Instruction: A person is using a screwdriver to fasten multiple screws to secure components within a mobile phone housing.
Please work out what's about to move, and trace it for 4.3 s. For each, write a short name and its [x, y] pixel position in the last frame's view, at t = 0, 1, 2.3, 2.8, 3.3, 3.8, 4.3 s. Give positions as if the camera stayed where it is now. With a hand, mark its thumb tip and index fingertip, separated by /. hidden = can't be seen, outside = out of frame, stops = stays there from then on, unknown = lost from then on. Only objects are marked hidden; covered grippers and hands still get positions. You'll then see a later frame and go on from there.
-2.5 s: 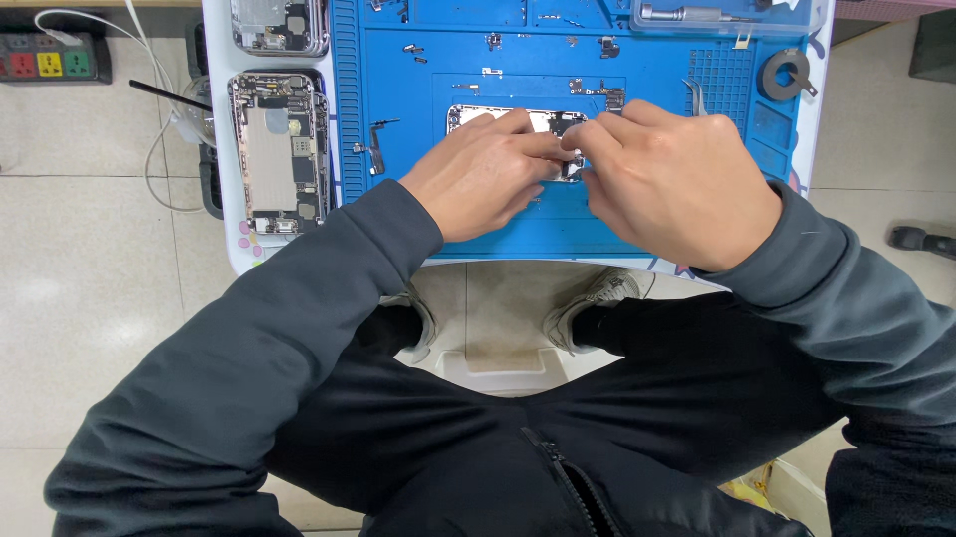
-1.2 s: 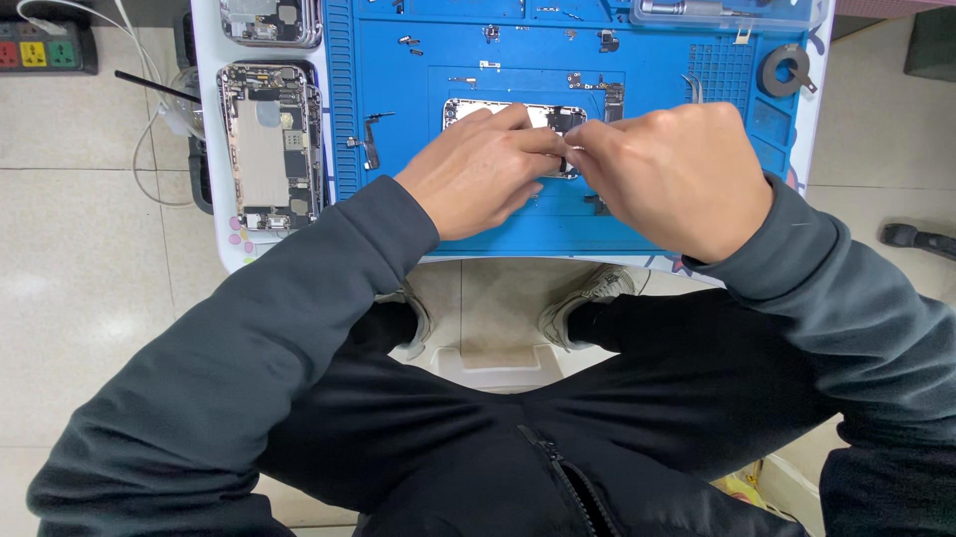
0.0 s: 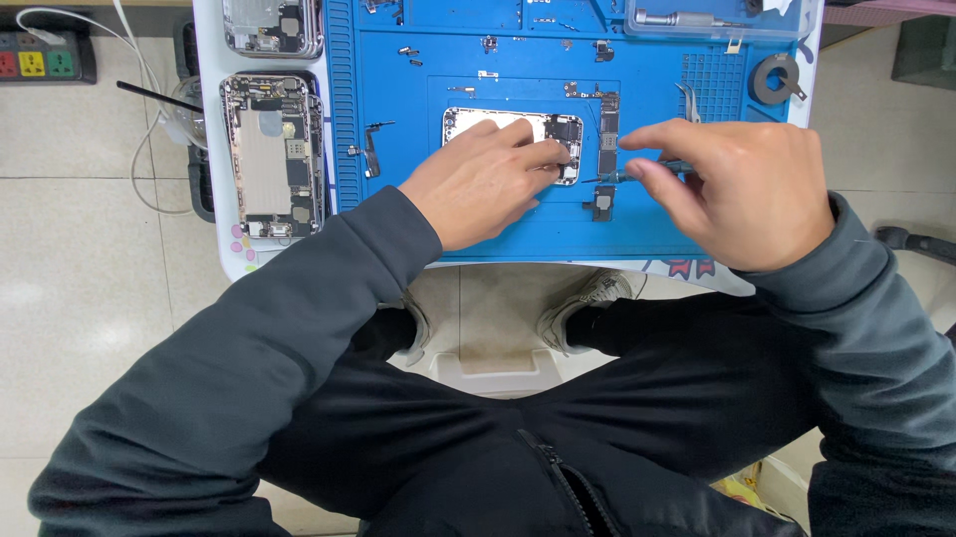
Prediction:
teal precision screwdriver: [657, 169] [647, 151] [617, 168] stops
right hand: [633, 167]/[629, 138] [618, 154]/[624, 150] [587, 170]/[597, 168] stops

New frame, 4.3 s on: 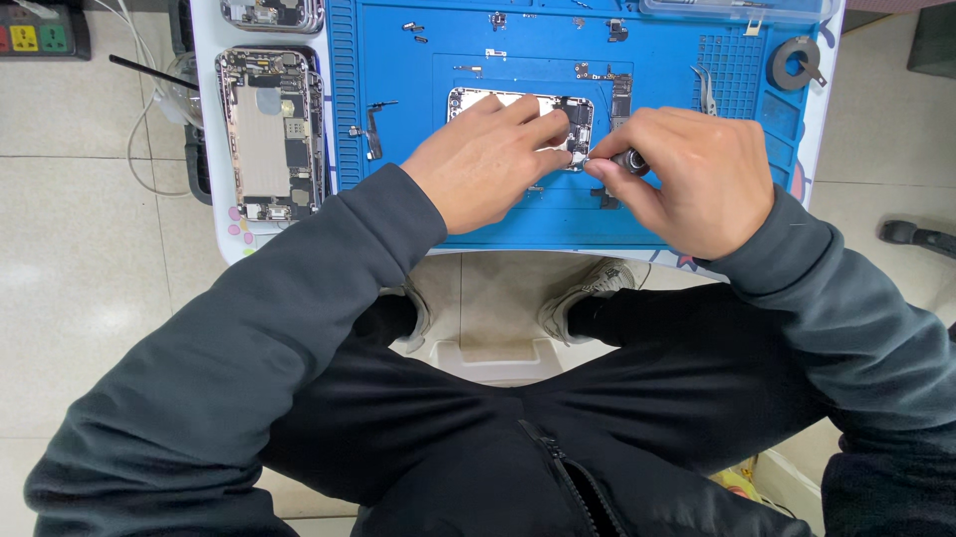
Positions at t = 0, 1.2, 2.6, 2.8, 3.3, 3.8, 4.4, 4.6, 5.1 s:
teal precision screwdriver: [623, 158] [599, 161] hidden hidden hidden hidden [593, 156] [609, 142] hidden
right hand: [592, 160]/[605, 159] [616, 166]/[590, 153] [574, 155]/[608, 167] [579, 157]/[598, 167] [593, 158]/[598, 158] [588, 162]/[596, 152] [596, 157]/[596, 148] [600, 143]/[601, 135] [569, 142]/[599, 141]

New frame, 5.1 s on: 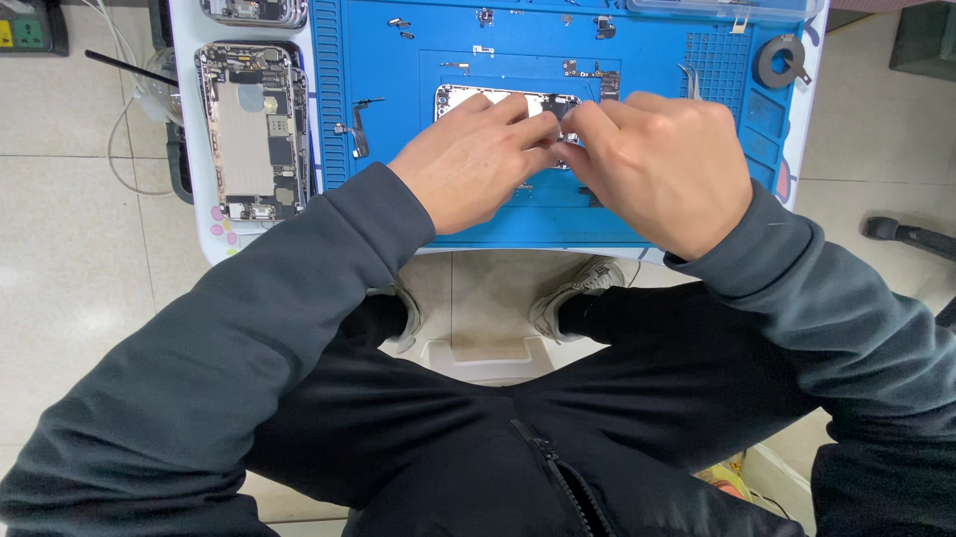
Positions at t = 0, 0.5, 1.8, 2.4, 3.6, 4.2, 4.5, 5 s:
right hand: [559, 141]/[589, 139] [575, 142]/[606, 159] [592, 140]/[599, 162] [578, 140]/[610, 170] [571, 135]/[586, 137] [591, 142]/[580, 141] [579, 146]/[586, 147] [567, 144]/[601, 164]

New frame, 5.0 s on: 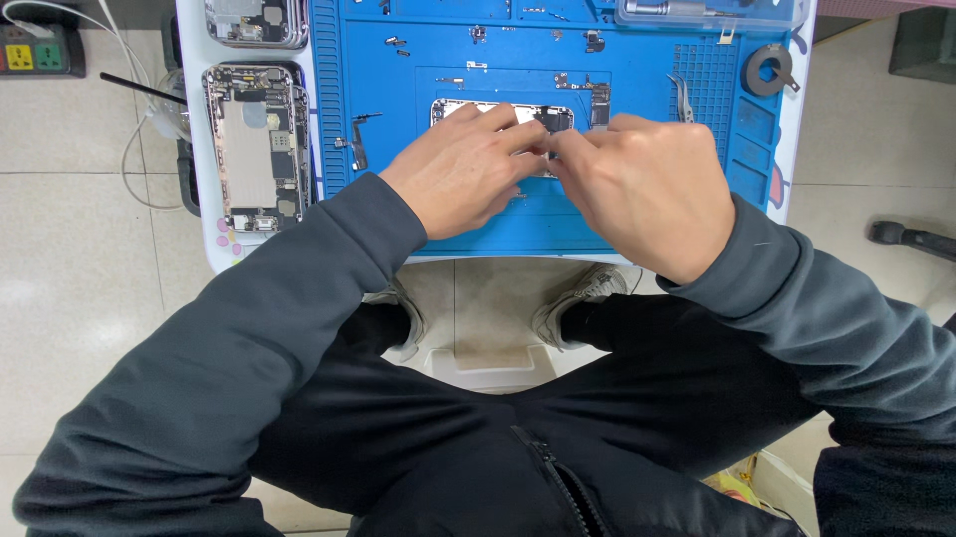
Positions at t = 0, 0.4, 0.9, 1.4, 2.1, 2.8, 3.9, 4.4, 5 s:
teal precision screwdriver: hidden hidden [648, 168] [700, 146] [699, 128] hidden hidden hidden hidden
curved metal tweezers: [686, 110] [686, 110] [686, 110] [686, 110] [686, 110] [686, 110] [711, 143] [694, 112] [621, 126]
left hand: [515, 185]/[538, 165] [517, 187]/[537, 166] [513, 183]/[543, 159] [512, 173]/[550, 157] [507, 169]/[554, 151] [531, 171]/[562, 116] [537, 176]/[563, 115] [537, 176]/[566, 117] [537, 174]/[561, 124]
right hand: [558, 154]/[591, 173] [565, 153]/[610, 188] [606, 164]/[603, 139] [685, 137]/[684, 137] [681, 120]/[683, 114] [783, 132]/[794, 139] [694, 122]/[716, 124] [683, 116]/[703, 112] [635, 108]/[629, 107]

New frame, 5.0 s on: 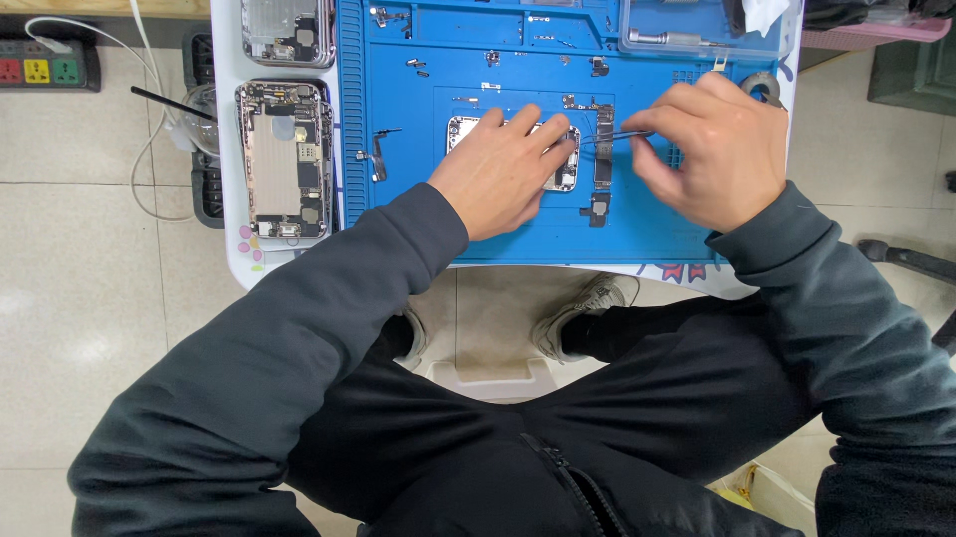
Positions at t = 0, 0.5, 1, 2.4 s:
curved metal tweezers: [636, 134] [616, 132] [617, 136] [602, 141]

